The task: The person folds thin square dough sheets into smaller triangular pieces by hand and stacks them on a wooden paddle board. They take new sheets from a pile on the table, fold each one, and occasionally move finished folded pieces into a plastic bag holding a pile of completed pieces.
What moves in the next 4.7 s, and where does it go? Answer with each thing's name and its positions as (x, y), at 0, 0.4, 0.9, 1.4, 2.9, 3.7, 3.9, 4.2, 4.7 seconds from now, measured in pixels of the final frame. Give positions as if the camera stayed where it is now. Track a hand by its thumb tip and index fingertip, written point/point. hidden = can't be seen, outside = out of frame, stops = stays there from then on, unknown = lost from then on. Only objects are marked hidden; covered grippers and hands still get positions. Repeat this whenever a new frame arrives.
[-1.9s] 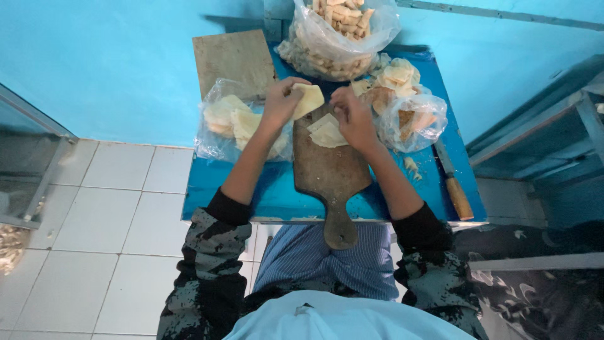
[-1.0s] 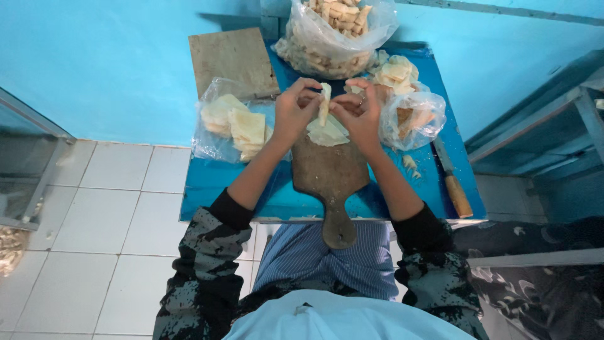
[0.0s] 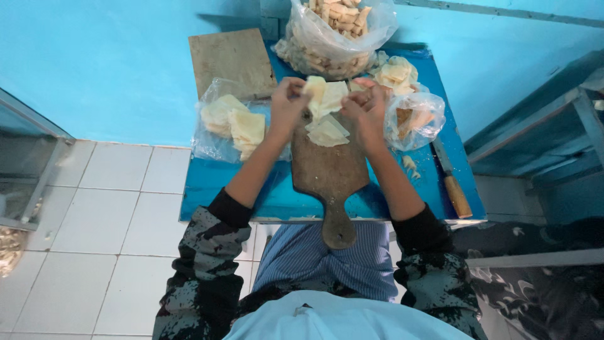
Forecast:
small stack of square dough sheets: (314, 94) (291, 102) (321, 112) (329, 132) (327, 105) (330, 104) (330, 104) (325, 101) (304, 117)
thin square dough sheet: (334, 96) (363, 95) (327, 115) (331, 143) (329, 147) stops
thin square dough sheet: hidden hidden hidden hidden hidden hidden hidden (339, 102) (355, 96)
left hand: (311, 92)/(306, 84) (287, 72)/(300, 81) (319, 104)/(324, 106) (319, 145)/(314, 134) (325, 104)/(325, 103) (328, 105)/(327, 102) (331, 109)/(328, 105) (315, 98)/(309, 101) (307, 83)/(327, 110)
right hand: (345, 101)/(358, 80) (370, 91)/(379, 76) (335, 111)/(346, 87) (342, 147)/(343, 121) (334, 114)/(348, 90) (336, 112)/(351, 87) (338, 111)/(352, 88) (356, 101)/(362, 87) (365, 99)/(373, 91)

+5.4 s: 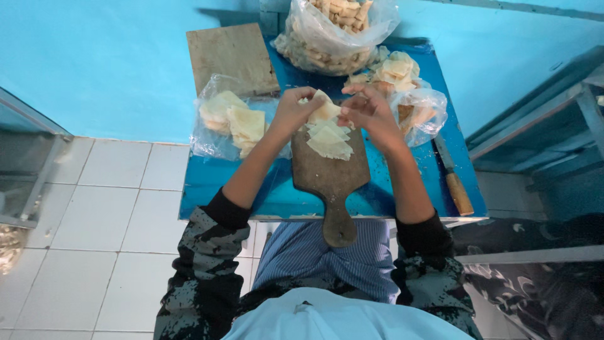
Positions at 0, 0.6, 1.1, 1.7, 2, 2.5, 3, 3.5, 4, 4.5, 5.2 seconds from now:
small stack of square dough sheets: (323, 109) (309, 98) (328, 129) (327, 132) (323, 120) (330, 115) (326, 110) (329, 107) (310, 95) (309, 128) (325, 119)
thin square dough sheet: (330, 113) (332, 126) (333, 136) (330, 148) (328, 154) stops
thin square dough sheet: hidden hidden hidden hidden hidden hidden hidden hidden (339, 100) (343, 107) (335, 123)
left hand: (323, 98)/(323, 101) (311, 87)/(310, 88) (327, 135)/(327, 115) (317, 158)/(317, 132) (327, 124)/(308, 116) (321, 107)/(318, 95) (324, 108)/(320, 102) (327, 108)/(325, 107) (293, 83)/(296, 85) (323, 95)/(332, 118) (324, 121)/(320, 114)
right hand: (345, 113)/(346, 93) (358, 111)/(363, 89) (345, 129)/(343, 100) (340, 149)/(337, 126) (333, 125)/(337, 107) (333, 119)/(344, 89) (333, 114)/(344, 89) (334, 114)/(345, 89) (357, 103)/(363, 87) (348, 104)/(355, 89) (344, 122)/(347, 100)

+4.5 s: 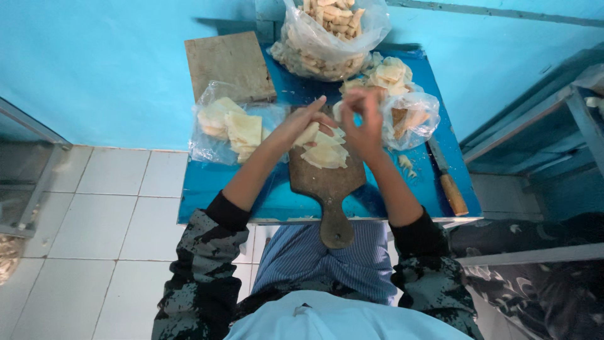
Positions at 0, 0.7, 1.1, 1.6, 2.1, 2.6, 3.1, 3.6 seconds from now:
small stack of square dough sheets: (306, 133) (322, 124) (322, 138) (320, 140) (315, 123) (321, 118) (315, 123) (309, 128)
thin square dough sheet: (339, 111) (331, 127) (328, 154) (324, 160) (324, 167) stops
thin square dough sheet: hidden hidden hidden hidden hidden hidden (356, 105) (327, 125)
left hand: (319, 101)/(329, 123) (321, 126)/(316, 119) (313, 159)/(308, 145) (306, 165)/(305, 149) (306, 115)/(311, 99) (312, 111)/(308, 93) (288, 110)/(287, 97) (316, 107)/(318, 116)
right hand: (344, 109)/(350, 94) (341, 126)/(343, 105) (340, 164)/(333, 144) (337, 172)/(332, 151) (324, 124)/(334, 107) (327, 115)/(338, 98) (361, 99)/(374, 88) (325, 121)/(335, 101)

